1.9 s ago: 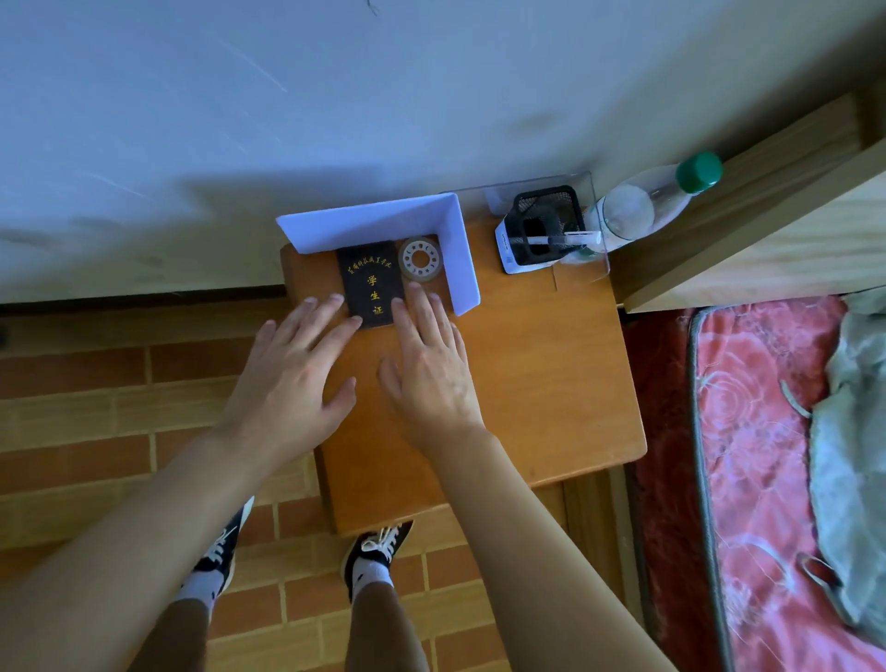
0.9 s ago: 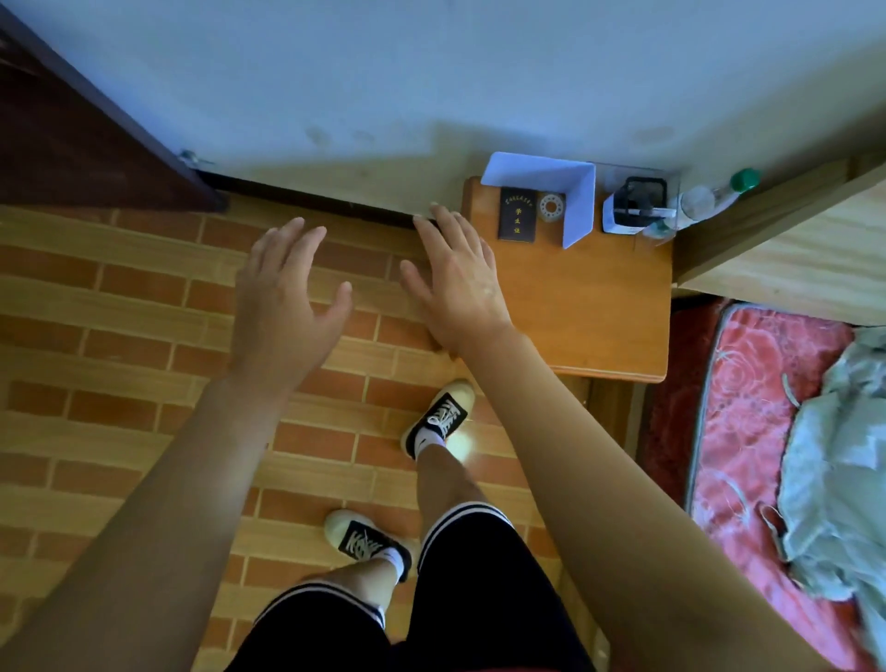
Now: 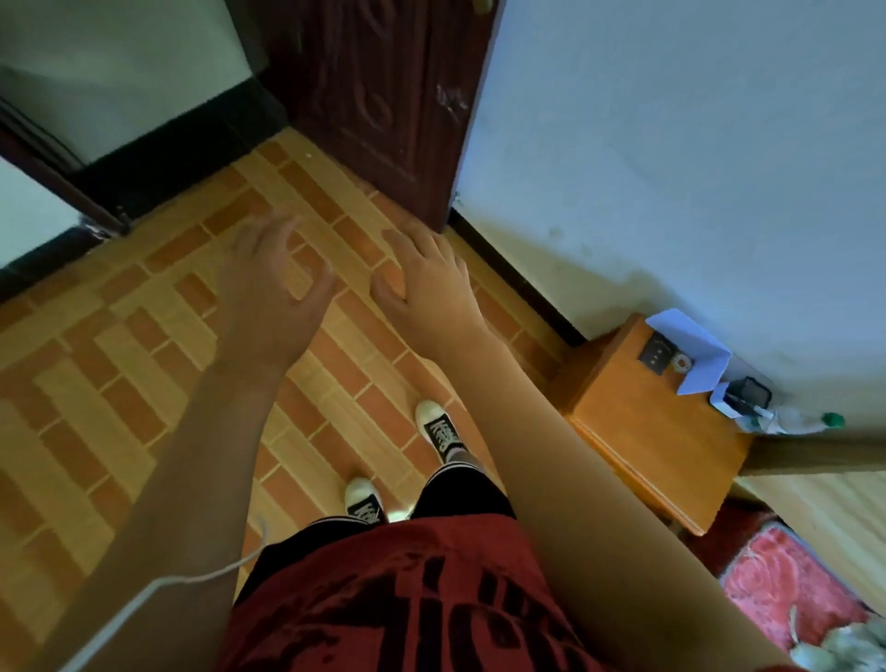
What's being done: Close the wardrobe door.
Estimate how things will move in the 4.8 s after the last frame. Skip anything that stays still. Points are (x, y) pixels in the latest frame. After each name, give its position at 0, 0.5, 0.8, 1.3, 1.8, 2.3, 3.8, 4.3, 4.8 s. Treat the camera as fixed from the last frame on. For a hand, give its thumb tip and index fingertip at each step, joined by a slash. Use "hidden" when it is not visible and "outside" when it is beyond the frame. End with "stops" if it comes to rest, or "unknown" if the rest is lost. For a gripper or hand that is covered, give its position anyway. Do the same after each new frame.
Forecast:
left hand: (331, 264)/(294, 217) (151, 250)/(74, 221) outside outside unknown
right hand: (373, 273)/(389, 230) (205, 212)/(191, 161) (43, 255)/(1, 202) outside unknown

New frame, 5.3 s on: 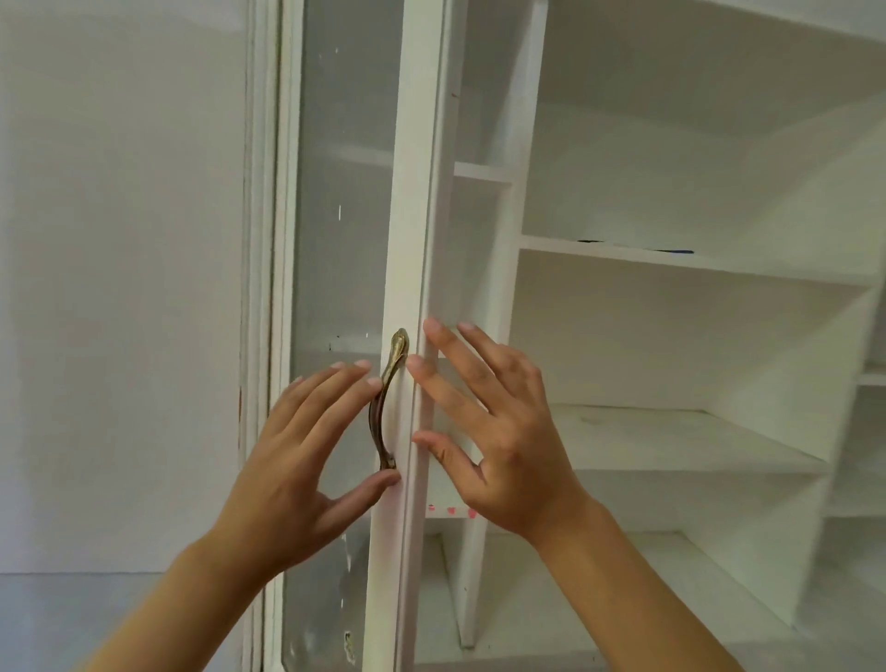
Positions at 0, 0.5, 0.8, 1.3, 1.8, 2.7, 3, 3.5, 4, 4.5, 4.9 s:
white-framed glass wardrobe door: (353, 333) (416, 309) (427, 300) (434, 297) (431, 299) (404, 308) (404, 308) (404, 308) hidden hidden hidden
left hand: (399, 474)/(376, 378) (478, 423)/(480, 356) (490, 401)/(492, 347) (490, 389)/(490, 338) (487, 385)/(484, 336) (500, 392)/(491, 345) (555, 392)/(543, 339) (780, 432)/(756, 368) outside outside outside
right hand: (423, 419)/(424, 350) (499, 403)/(506, 347) (504, 390)/(513, 341) (501, 378)/(508, 334) (496, 370)/(502, 330) (519, 374)/(525, 326) (574, 385)/(583, 332) (833, 435)/(847, 372) outside outside outside

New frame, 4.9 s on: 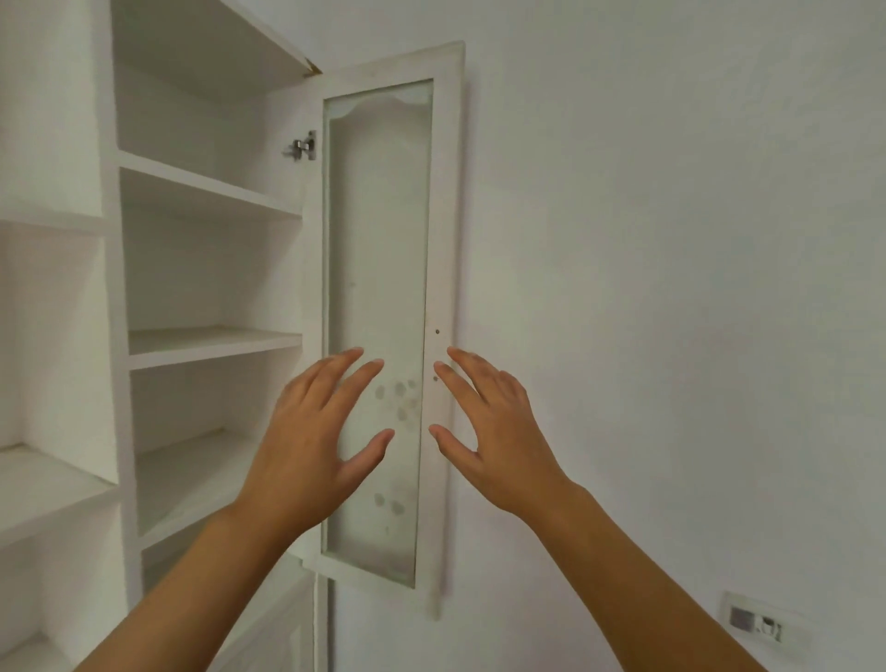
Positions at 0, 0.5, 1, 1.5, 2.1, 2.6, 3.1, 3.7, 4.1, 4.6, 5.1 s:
white-framed glass wardrobe door: (378, 333) (378, 333) (378, 333) (388, 307) (392, 312) (390, 313) (362, 323) (301, 313) (269, 311) (243, 313) (233, 309)
left hand: (394, 428)/(377, 364) (431, 378)/(424, 328) (453, 366)/(443, 327) (467, 368)/(447, 331) (465, 376)/(453, 331) (459, 378)/(445, 331) (403, 391)/(392, 340) (300, 400)/(284, 342) (244, 396)/(224, 342) (187, 398)/(170, 348) (166, 394)/(148, 347)
right hand: (433, 419)/(440, 360) (466, 373)/(475, 329) (469, 360)/(477, 323) (454, 367)/(459, 329) (452, 370)/(457, 328) (445, 372)/(448, 329) (394, 383)/(400, 334) (298, 379)/(305, 327) (239, 378)/(238, 321) (184, 376)/(184, 319) (164, 371)/(161, 318)

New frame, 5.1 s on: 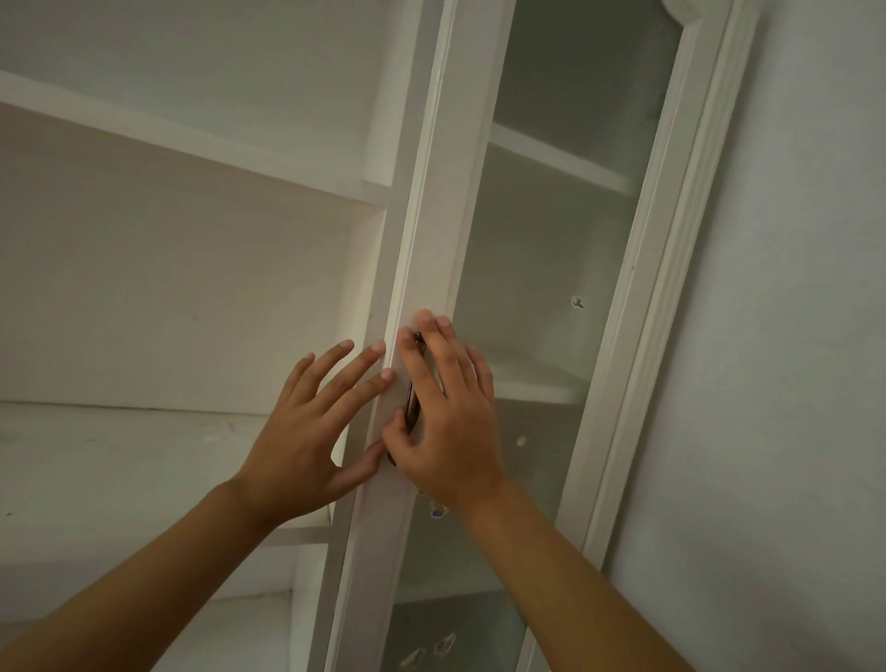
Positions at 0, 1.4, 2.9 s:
white-framed glass wardrobe door: (515, 333) (507, 337) (482, 339)

